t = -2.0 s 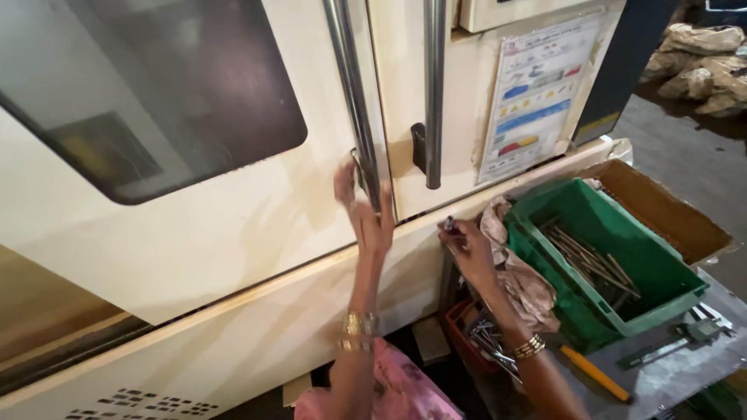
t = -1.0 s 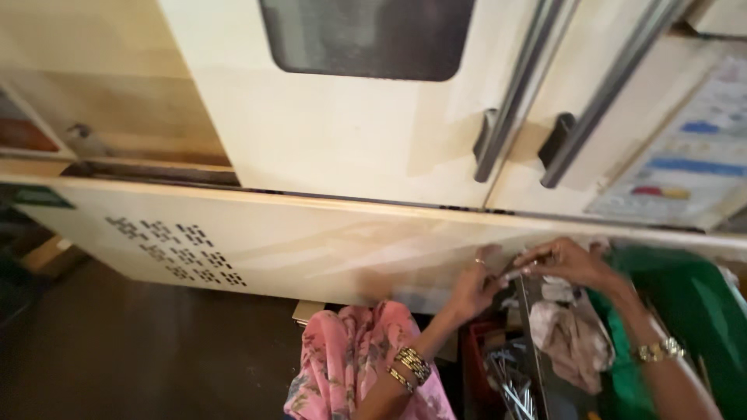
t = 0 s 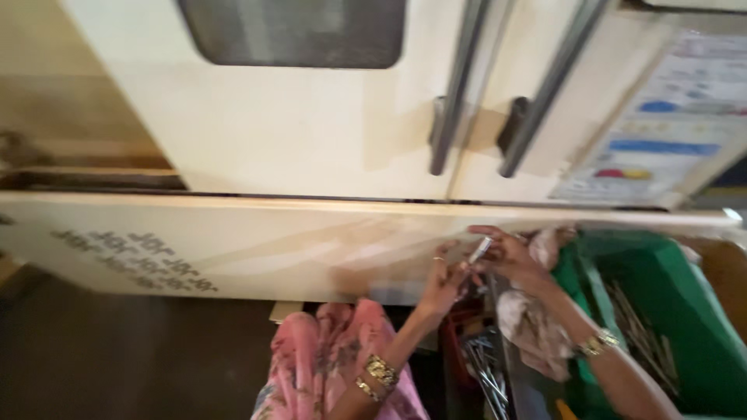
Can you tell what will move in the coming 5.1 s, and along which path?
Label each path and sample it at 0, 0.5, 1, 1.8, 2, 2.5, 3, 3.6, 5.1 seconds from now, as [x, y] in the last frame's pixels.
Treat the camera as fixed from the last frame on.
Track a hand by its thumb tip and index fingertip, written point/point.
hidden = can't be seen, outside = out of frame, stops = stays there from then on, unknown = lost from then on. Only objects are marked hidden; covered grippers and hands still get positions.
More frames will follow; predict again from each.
shiny machined metal pin: [479, 251] [498, 250] [488, 244] [477, 237] [461, 248] [471, 250] [470, 248] [475, 251] [478, 248]
left hand: [466, 264]/[458, 244] [492, 263]/[474, 234] [482, 258]/[456, 227] [481, 249]/[442, 213] [465, 243]/[437, 214] [463, 234]/[439, 209] [469, 236]/[447, 212] [468, 239]/[443, 210] [483, 242]/[451, 213]
right hand: [477, 265]/[471, 233] [508, 235]/[493, 251] [505, 230]/[500, 221] [480, 255]/[469, 248] [470, 269]/[466, 258] [476, 277]/[480, 254] [474, 268]/[491, 266] [480, 269]/[486, 255] [488, 260]/[486, 247]

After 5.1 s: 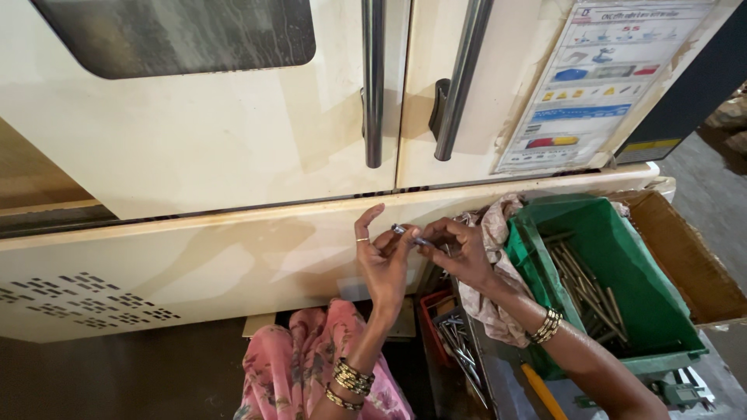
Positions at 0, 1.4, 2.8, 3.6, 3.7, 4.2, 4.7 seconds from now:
right hand: [427, 248]/[423, 234] [427, 260]/[444, 258] [424, 256]/[442, 251] [424, 257]/[431, 246] [427, 256]/[434, 245] [422, 259]/[437, 241] [421, 255]/[421, 244]

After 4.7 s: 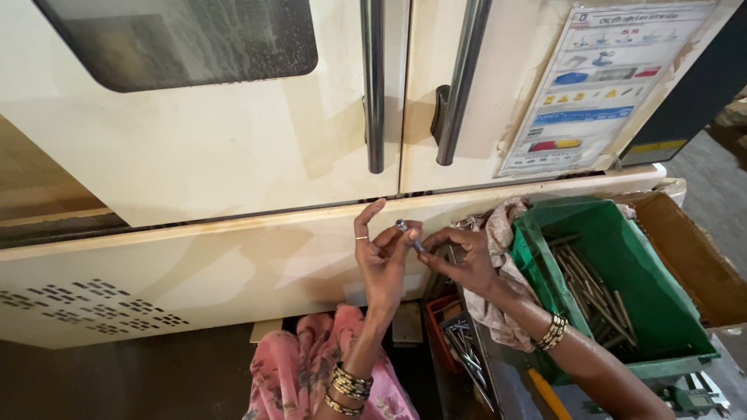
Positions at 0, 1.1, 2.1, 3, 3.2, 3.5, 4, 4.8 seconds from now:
shiny machined metal pin: [412, 238] [402, 242] [410, 246] [420, 244] [411, 234] [379, 233] [395, 254] [408, 286]
left hand: [413, 233]/[381, 205] [399, 227]/[369, 203] [398, 221]/[370, 207] [394, 220]/[377, 205] [404, 225]/[385, 202] [374, 222]/[348, 198] [392, 260]/[380, 243] [302, 270]/[239, 230]
right hand: [425, 257]/[425, 246] [419, 271]/[414, 263] [417, 273]/[423, 247] [428, 259]/[439, 237] [425, 248]/[420, 238] [419, 278]/[419, 258] [396, 257]/[383, 227] [408, 285]/[412, 284]

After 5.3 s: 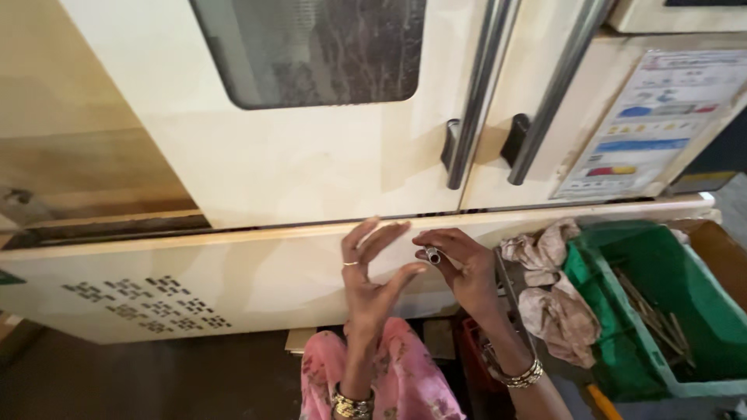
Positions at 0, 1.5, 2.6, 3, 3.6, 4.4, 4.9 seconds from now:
shiny machined metal pin: [433, 254] [388, 269] [742, 272] hidden hidden hidden hidden
pale pink wiping rag: [561, 322] [561, 322] [561, 322] [561, 322] [561, 322] [548, 295] [407, 332]
left hand: [423, 266]/[375, 222] [382, 263]/[351, 248] [457, 111]/[449, 130] [446, 115]/[445, 134] [474, 109]/[445, 92] [412, 308]/[395, 287] [411, 323]/[398, 289]
right hand: [431, 256]/[423, 239] [443, 317]/[439, 296] [731, 271]/[738, 271] [689, 271]/[707, 281] [693, 224]/[713, 206] [535, 289]/[560, 276] [431, 306]/[405, 297]

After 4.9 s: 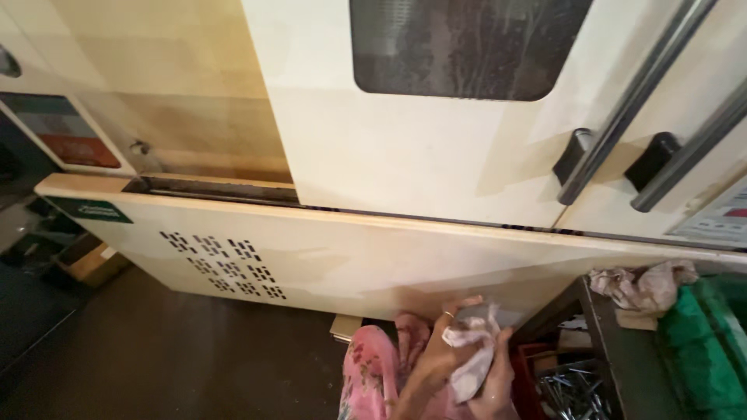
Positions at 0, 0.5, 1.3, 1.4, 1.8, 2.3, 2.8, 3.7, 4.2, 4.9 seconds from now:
pale pink wiping rag: [473, 354] [441, 318] [388, 284] [379, 280] [371, 252] [377, 323] [397, 327] [652, 373] stops
left hand: [485, 348]/[474, 307] [426, 305]/[416, 296] [397, 301]/[406, 293] [389, 306]/[394, 294] [341, 286]/[319, 261] [390, 304]/[382, 281] [373, 288]/[366, 261] [411, 258]/[411, 242] [449, 270]/[452, 262] [551, 348]/[555, 335]
right hand: [509, 333]/[477, 316] [428, 352]/[418, 307] [366, 248]/[358, 242] [358, 241]/[348, 238] [388, 253]/[371, 239] [401, 302]/[382, 296] [412, 334]/[401, 307] outside outside [577, 332]/[567, 319]

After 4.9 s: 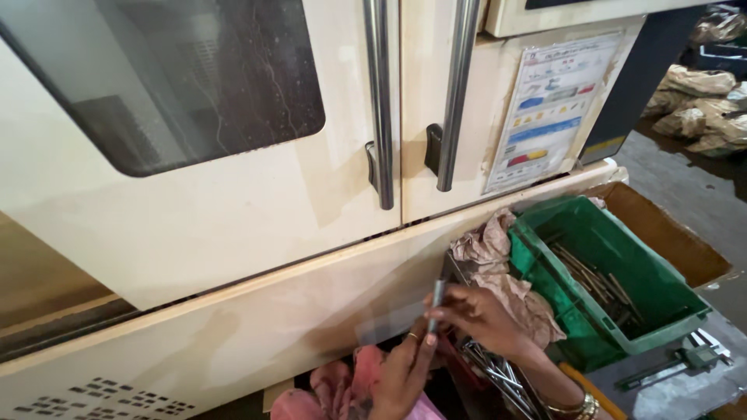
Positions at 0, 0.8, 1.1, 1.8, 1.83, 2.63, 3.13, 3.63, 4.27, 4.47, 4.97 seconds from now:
plain steel tube: [437, 306] [393, 287] [395, 288] [395, 296] [395, 296] [387, 309] [382, 285] [349, 329] [218, 343] [268, 324] [322, 318]
pale pink wiping rag: [522, 306] [519, 311] [491, 278] [378, 314] [378, 314] [369, 326] [373, 329] [369, 357] [447, 298] [513, 305] [511, 313]
left hand: [428, 336]/[432, 319] [397, 326]/[415, 348] [404, 327]/[414, 350] [400, 366]/[394, 356] [400, 364]/[394, 357] [388, 359]/[391, 390] [335, 342]/[332, 355] [356, 328]/[373, 319] [155, 359]/[179, 316] [218, 330]/[240, 296] [297, 324]/[302, 294]
right hand: [441, 310]/[432, 303] [497, 313]/[505, 291] [513, 270]/[503, 270] [379, 293]/[371, 298] [379, 290]/[371, 296] [397, 289]/[374, 294] [369, 315]/[366, 327] [356, 346]/[351, 338] [449, 294]/[454, 298] [497, 304]/[518, 278] [423, 305]/[417, 280]

